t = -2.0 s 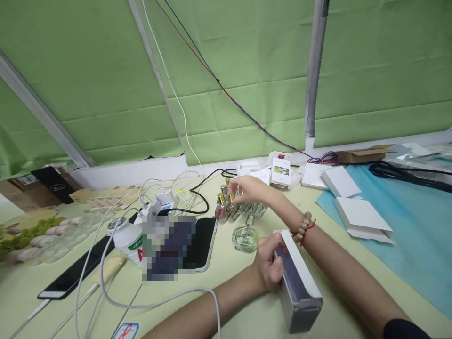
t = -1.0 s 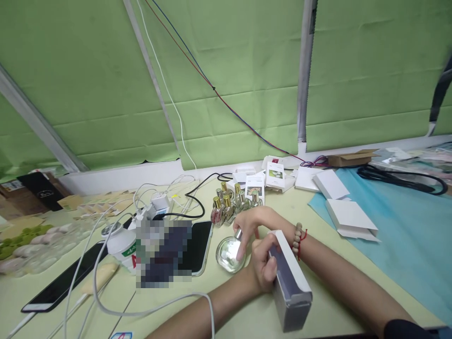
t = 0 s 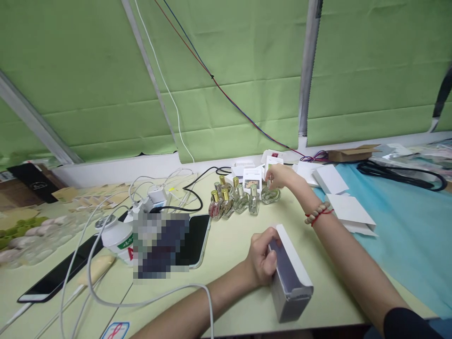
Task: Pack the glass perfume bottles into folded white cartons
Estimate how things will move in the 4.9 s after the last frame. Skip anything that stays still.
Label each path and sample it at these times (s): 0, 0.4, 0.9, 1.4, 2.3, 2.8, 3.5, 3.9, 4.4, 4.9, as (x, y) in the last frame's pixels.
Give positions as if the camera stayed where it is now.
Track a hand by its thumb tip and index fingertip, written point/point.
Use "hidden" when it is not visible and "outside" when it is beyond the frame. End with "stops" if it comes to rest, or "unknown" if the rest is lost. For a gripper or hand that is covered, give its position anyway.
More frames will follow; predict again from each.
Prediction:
pink perfume bottle with gold cap: (214, 208) (214, 208) (214, 208) (216, 210) (239, 215) (244, 214) (255, 183) (255, 184) (256, 193) hidden
white carton with red picture: (290, 274) (290, 274) (293, 276) (295, 276) (294, 282) (289, 250) (260, 213) (260, 211) stops
left hand: (275, 254)/(280, 251) (276, 254)/(280, 251) (280, 261)/(284, 255) (280, 260)/(285, 255) (283, 265)/(288, 259) (278, 248)/(274, 234) (252, 205)/(254, 204) (253, 203)/(254, 203) (252, 207)/(247, 195) (250, 206)/(246, 194)
right hand: (273, 189)/(267, 182) (238, 180)/(237, 169) (224, 197)/(224, 191) (213, 205)/(211, 199) (230, 213)/(233, 206) (247, 217)/(234, 212) (256, 192)/(250, 179) (259, 189)/(253, 182) (259, 202)/(255, 191) (267, 188)/(259, 187)

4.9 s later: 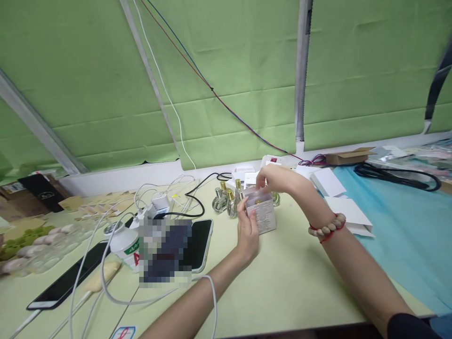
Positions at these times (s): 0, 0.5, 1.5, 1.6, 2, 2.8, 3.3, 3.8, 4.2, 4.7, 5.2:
white carton with red picture: (263, 215) (262, 216) (262, 217) (262, 218) (263, 218) (265, 218) (266, 219) (266, 218) (266, 218) (267, 218) (275, 219)
left hand: (250, 210)/(246, 198) (250, 209)/(248, 197) (248, 207)/(253, 208) (249, 208)/(253, 208) (253, 211)/(257, 211) (260, 213)/(256, 210) (260, 213)/(255, 210) (260, 211)/(261, 207) (259, 211)/(261, 210) (260, 212)/(259, 206) (255, 212)/(251, 205)
right hand: (266, 193)/(258, 192) (270, 203)/(260, 202) (265, 212)/(254, 189) (263, 213)/(254, 190) (259, 203)/(255, 200) (265, 213)/(258, 200) (267, 213)/(258, 200) (262, 215)/(259, 203) (262, 216)/(258, 200) (263, 221)/(260, 202) (277, 229)/(273, 214)

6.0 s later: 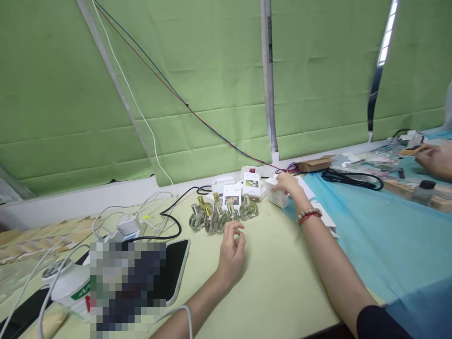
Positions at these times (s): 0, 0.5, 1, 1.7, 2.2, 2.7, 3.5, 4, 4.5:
white carton with green picture: (251, 185) (251, 185) (251, 185) (251, 185) (250, 186) (250, 185) (251, 234) (253, 257) (256, 260)
left hand: (241, 233)/(244, 230) (242, 234)/(246, 232) (243, 235)/(247, 233) (256, 257)/(261, 266) (261, 259)/(264, 266) (266, 268)/(267, 272) (259, 261)/(261, 269) (217, 263)/(223, 271) (221, 262)/(228, 267)

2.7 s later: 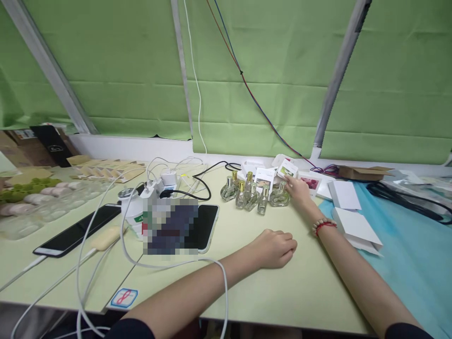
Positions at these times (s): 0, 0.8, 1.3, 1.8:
white carton with green picture: (287, 171) (282, 213) (278, 227) (280, 229)
left hand: (290, 251)/(289, 255) (284, 243)/(285, 250) (247, 231)/(251, 239) (249, 231)/(254, 237)
right hand: (288, 183)/(285, 178) (310, 217)/(310, 213) (307, 238)/(303, 233) (315, 238)/(307, 232)

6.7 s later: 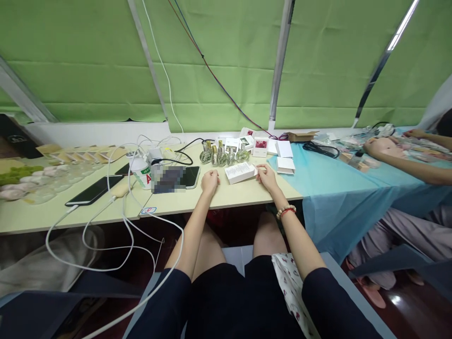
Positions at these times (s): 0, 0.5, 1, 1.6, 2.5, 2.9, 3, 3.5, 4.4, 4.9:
plain white folded cardboard insert: (285, 166) (285, 166) (285, 165) (278, 156) (240, 169) (244, 169) (244, 170) (247, 171) (242, 174) (244, 174)
left hand: (216, 173)/(218, 178) (215, 174)/(218, 178) (218, 173)/(221, 178) (238, 181)/(238, 186) (231, 167)/(231, 172) (236, 173)/(232, 166) stops
right hand: (259, 170)/(257, 168) (274, 169)/(277, 163) (273, 165)/(276, 160) (277, 162)/(278, 160) (257, 168)/(256, 167) (250, 170)/(250, 169) (251, 169)/(252, 167) (258, 166)/(256, 171) (249, 174)/(253, 179) (255, 173)/(251, 174)

